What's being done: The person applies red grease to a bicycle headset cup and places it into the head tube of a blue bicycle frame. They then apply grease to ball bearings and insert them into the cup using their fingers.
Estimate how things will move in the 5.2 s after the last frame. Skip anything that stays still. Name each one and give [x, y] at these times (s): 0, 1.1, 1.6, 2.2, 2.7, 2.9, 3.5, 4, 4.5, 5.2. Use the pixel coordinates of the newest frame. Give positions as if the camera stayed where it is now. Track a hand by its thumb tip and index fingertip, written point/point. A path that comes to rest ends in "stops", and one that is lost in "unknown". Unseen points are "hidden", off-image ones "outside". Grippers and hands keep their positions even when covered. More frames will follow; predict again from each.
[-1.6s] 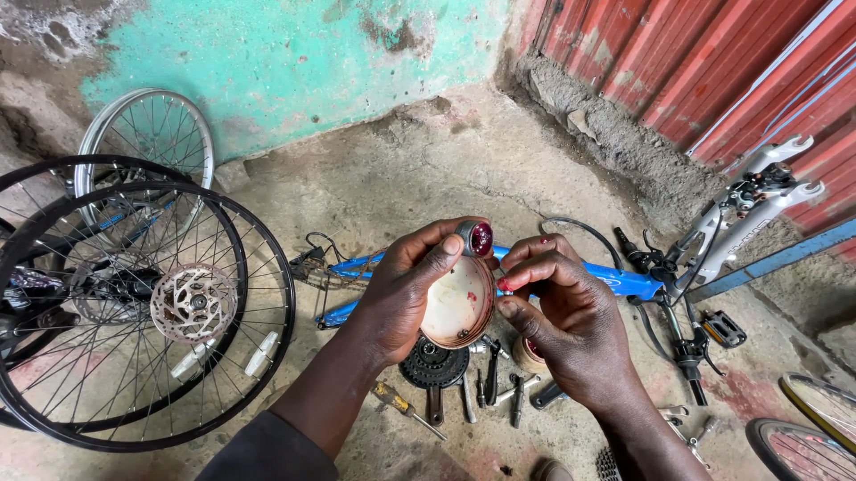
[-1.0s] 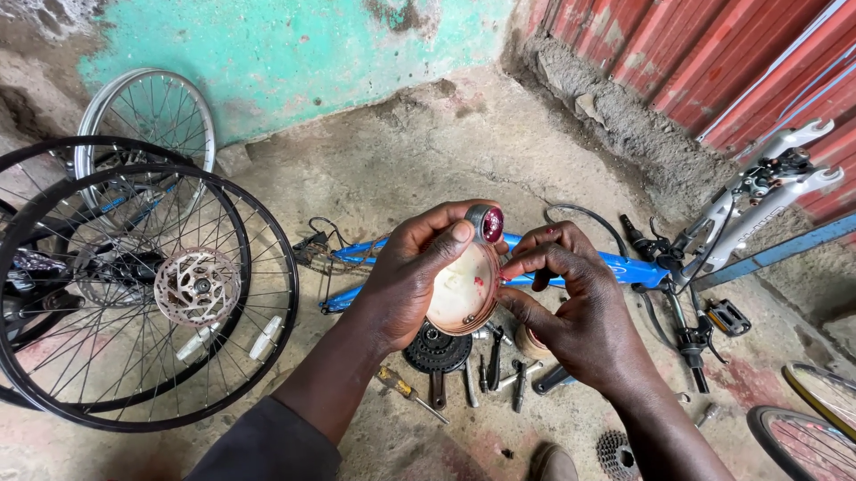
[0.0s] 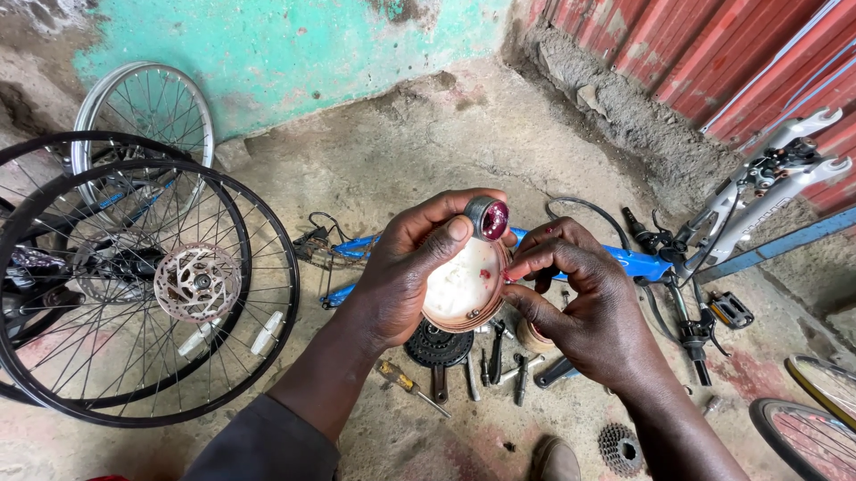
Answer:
small metal bearing cup with red grease: [488, 218] [499, 229] [495, 226] [497, 228] [495, 227] [499, 231] [489, 222] [502, 232] [506, 236] [511, 241]
round copper-rimmed jar lid with white inside: [464, 283] [472, 295] [472, 292] [471, 289] [471, 288] [472, 288] [468, 283] [466, 282] [468, 279] [478, 299]
left hand: [470, 233]/[495, 201] [480, 245]/[509, 213] [478, 242]/[504, 210] [481, 247]/[505, 209] [480, 246]/[505, 207] [485, 248]/[508, 212] [473, 242]/[494, 201] [491, 253]/[505, 215] [503, 261]/[505, 220] [492, 259]/[506, 217]
right hand: [505, 300]/[514, 284] [495, 286]/[494, 243] [497, 285]/[501, 245] [500, 290]/[498, 249] [503, 292]/[506, 263] [498, 295]/[505, 242] [501, 299]/[506, 249] [488, 298]/[553, 175] [480, 312]/[562, 181] [506, 275]/[605, 165]

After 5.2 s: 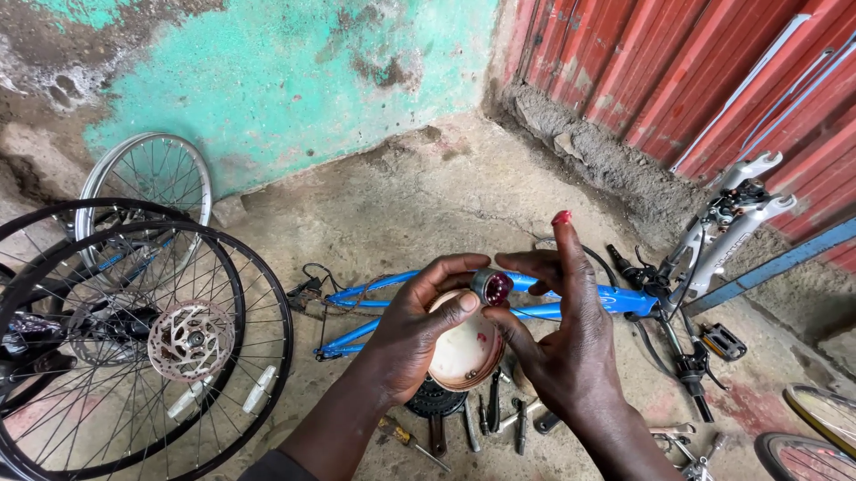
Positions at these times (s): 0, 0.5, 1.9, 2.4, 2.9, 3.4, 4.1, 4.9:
small metal bearing cup with red grease: [491, 286] [489, 292] [456, 265] [451, 262] [448, 260] [467, 279] [472, 284] [465, 274]
round copper-rimmed jar lid with white inside: [464, 342] [463, 350] [439, 325] [436, 321] [436, 319] [447, 337] [453, 340] [451, 330]
left hand: [474, 304]/[486, 264] [466, 291]/[490, 282] [441, 276]/[455, 252] [436, 271]/[450, 248] [431, 270]/[448, 247] [449, 285]/[472, 263] [457, 299]/[478, 262] [451, 293]/[465, 249]
right hand: [488, 318]/[564, 217] [491, 323]/[530, 227] [495, 362]/[457, 350] [484, 355]/[449, 347] [484, 333]/[485, 315] [499, 314]/[510, 305] [462, 340]/[473, 296] [473, 344]/[475, 291]

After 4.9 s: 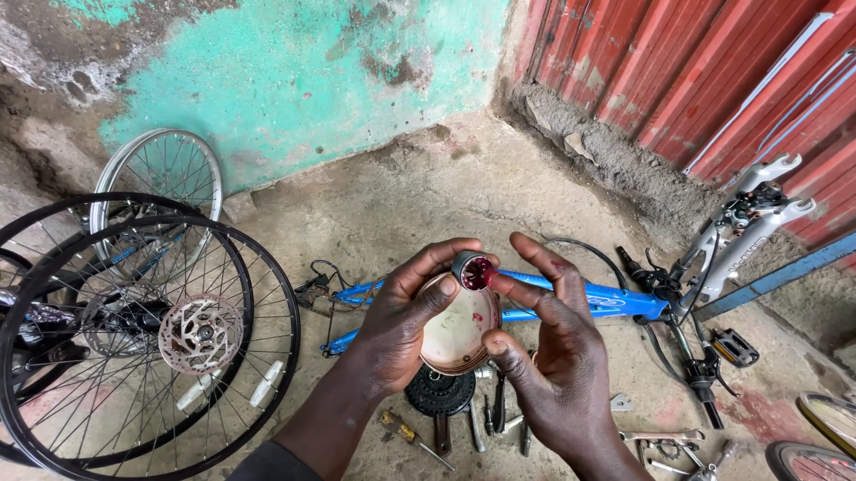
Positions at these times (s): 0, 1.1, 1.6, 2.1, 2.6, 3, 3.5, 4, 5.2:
round copper-rimmed jar lid with white inside: [457, 325] [449, 313] [442, 309] [446, 315] [448, 317] [456, 320] [454, 318] stops
left hand: [458, 288]/[473, 245] [458, 290]/[460, 244] [455, 289]/[454, 243] [450, 287]/[453, 241] [453, 286]/[457, 242] [463, 292]/[468, 248] [463, 294]/[465, 244] stops
right hand: [480, 338]/[482, 286] [451, 344]/[473, 273] [449, 346]/[461, 291] [478, 322]/[464, 264] [520, 299]/[475, 281] [536, 287]/[491, 294] [508, 313]/[503, 281] [482, 328]/[473, 281] [491, 324]/[478, 259]

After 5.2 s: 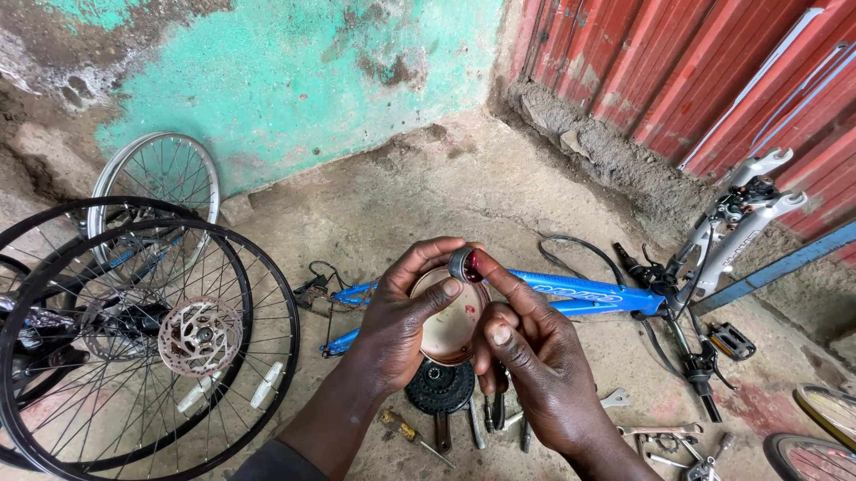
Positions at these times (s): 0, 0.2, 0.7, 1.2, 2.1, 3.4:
left hand: [459, 291]/[458, 244] [459, 291]/[460, 245] [460, 288]/[466, 245] [449, 271]/[466, 245] stops
right hand: [490, 321]/[477, 257] [483, 326]/[468, 269] [492, 319]/[469, 278] [521, 293]/[511, 252] [535, 280]/[550, 236] [534, 280]/[553, 240]

